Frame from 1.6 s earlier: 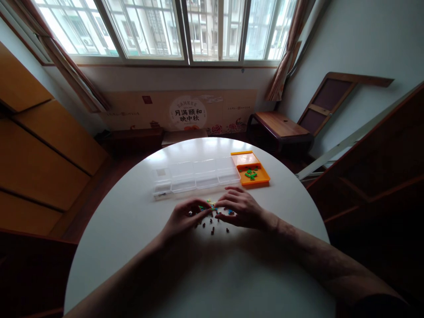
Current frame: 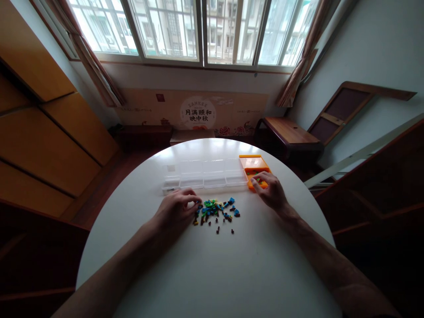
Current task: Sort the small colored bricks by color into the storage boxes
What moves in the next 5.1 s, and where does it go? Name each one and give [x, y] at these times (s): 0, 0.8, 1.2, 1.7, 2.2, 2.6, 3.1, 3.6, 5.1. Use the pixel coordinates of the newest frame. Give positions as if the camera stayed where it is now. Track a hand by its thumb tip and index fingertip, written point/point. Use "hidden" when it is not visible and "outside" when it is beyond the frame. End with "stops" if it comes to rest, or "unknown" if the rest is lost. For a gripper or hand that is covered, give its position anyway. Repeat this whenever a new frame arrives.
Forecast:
small green brick: [201, 203] [213, 208] [221, 210] [256, 176] hidden hidden hidden hidden hidden
small green brick: hidden hidden hidden hidden hidden hidden hidden [205, 207] [222, 205]
left hand: [198, 204]/[202, 205] [215, 208]/[213, 211] [221, 212]/[220, 215] [204, 201]/[204, 202] [205, 209]/[208, 205] [209, 208]/[210, 209] [205, 209]/[209, 207] [204, 209]/[203, 207] [222, 206]/[221, 211]
right hand: [253, 180]/[253, 183] [221, 217]/[220, 212] [224, 214]/[222, 214] [257, 176]/[256, 178] [252, 180]/[251, 181] [248, 183]/[247, 185] [247, 184]/[246, 187] [246, 184]/[246, 187] [227, 210]/[224, 209]

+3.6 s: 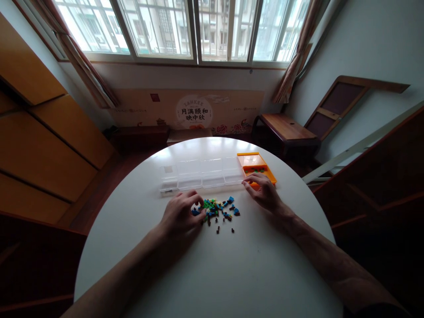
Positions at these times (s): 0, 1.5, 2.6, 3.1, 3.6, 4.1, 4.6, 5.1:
small green brick: [204, 208] [221, 206] hidden hidden hidden hidden hidden hidden
small green brick: hidden hidden [204, 204] [210, 202] [223, 209] [250, 177] hidden hidden
left hand: [203, 210]/[202, 208] [221, 207]/[220, 211] [203, 204]/[205, 205] [209, 203]/[209, 205] [222, 212]/[222, 214] [200, 200]/[201, 200] [201, 203]/[202, 205] [210, 200]/[208, 204]
right hand: [245, 183]/[244, 186] [226, 210]/[223, 209] [250, 180]/[249, 181] [238, 192]/[236, 192] [226, 214]/[225, 212] [252, 179]/[251, 179] [252, 178]/[251, 179] [233, 199]/[233, 197]

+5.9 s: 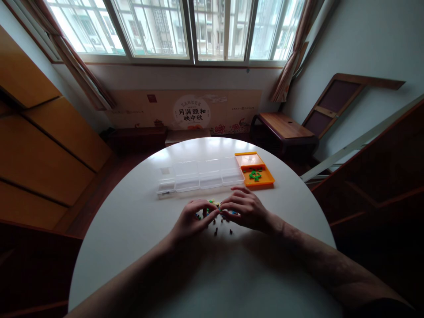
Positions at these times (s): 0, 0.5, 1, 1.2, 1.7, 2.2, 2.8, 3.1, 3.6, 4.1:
small green brick: [219, 209] [253, 174] hidden hidden hidden hidden hidden hidden hidden hidden
small green brick: hidden hidden hidden [204, 209] [210, 207] [219, 213] [220, 210] [243, 180] [252, 176] hidden
left hand: [218, 211]/[217, 215] [198, 205]/[197, 207] [203, 210]/[201, 210] [203, 210]/[201, 211] [209, 209]/[207, 209] [219, 216]/[217, 217] [217, 214]/[218, 214] [205, 209]/[207, 210] [196, 218]/[197, 218] [199, 215]/[201, 214]
right hand: [223, 212]/[221, 211] [254, 175]/[253, 173] [248, 180]/[246, 179] [246, 181]/[245, 180] [225, 210]/[222, 206] [222, 218]/[220, 216] [224, 212]/[222, 211] [245, 181]/[245, 183] [252, 176]/[252, 178] [248, 179]/[249, 183]

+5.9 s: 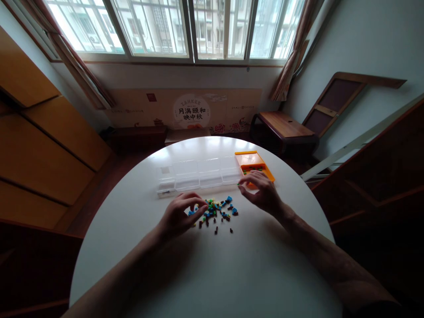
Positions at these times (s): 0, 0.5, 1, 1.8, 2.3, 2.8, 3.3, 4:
small green brick: [238, 185] [254, 173] hidden hidden hidden hidden hidden hidden
small green brick: hidden hidden [201, 210] [217, 212] [220, 209] [253, 174] hidden hidden
left hand: [207, 208]/[207, 210] [198, 216]/[200, 214] [199, 210]/[199, 214] [215, 214]/[214, 215] [214, 213]/[214, 212] [195, 205]/[196, 206] [193, 215]/[191, 217] [194, 215]/[194, 218]
right hand: [241, 186]/[240, 187] [254, 174]/[256, 172] [251, 176]/[251, 174] [223, 214]/[222, 211] [225, 209]/[224, 210] [255, 174]/[255, 175] [250, 178]/[250, 181] [248, 180]/[248, 182]

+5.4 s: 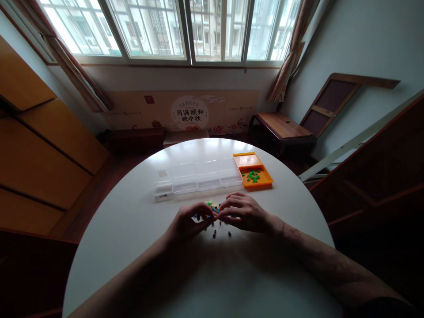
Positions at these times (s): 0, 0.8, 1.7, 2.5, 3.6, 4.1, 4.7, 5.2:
small yellow-green brick: [216, 216] [258, 171] hidden hidden hidden hidden hidden hidden
small green brick: hidden hidden [210, 211] [235, 189] hidden hidden hidden hidden
small green brick: hidden hidden hidden hidden [202, 207] [216, 212] [222, 206] [254, 173]
left hand: [216, 220]/[214, 218] [200, 223]/[199, 222] [210, 212]/[209, 216] [199, 209]/[201, 209] [203, 208]/[202, 210] [217, 213]/[215, 215] [210, 213]/[213, 214] [202, 215]/[203, 214]
right hand: [222, 219]/[219, 219] [257, 172]/[259, 168] [219, 219]/[216, 212] [237, 189]/[236, 189] [237, 190]/[235, 190] [219, 216]/[217, 213] [224, 208]/[224, 207] [254, 175]/[255, 174]

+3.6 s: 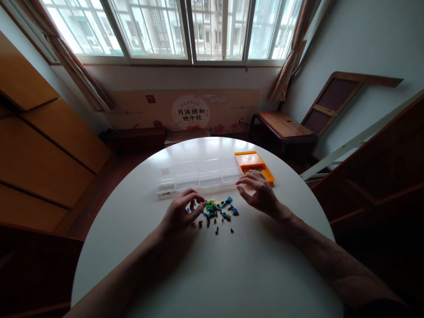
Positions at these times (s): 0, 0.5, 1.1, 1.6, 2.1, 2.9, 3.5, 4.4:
small green brick: [205, 203] [219, 208] [225, 202] [256, 171] hidden hidden hidden hidden
small green brick: hidden hidden hidden hidden hidden [212, 206] [220, 212] [252, 174]
left hand: [206, 204]/[205, 206] [220, 208]/[218, 211] [213, 208]/[216, 210] [205, 211]/[206, 210] [203, 208]/[205, 207] [212, 208]/[211, 208] [220, 216]/[217, 214] [205, 208]/[207, 208]
right hand: [239, 187]/[237, 187] [222, 212]/[220, 209] [227, 204]/[227, 203] [255, 172]/[257, 171] [252, 175]/[252, 176] [228, 205]/[226, 202] [225, 216]/[221, 214] [253, 174]/[252, 173]

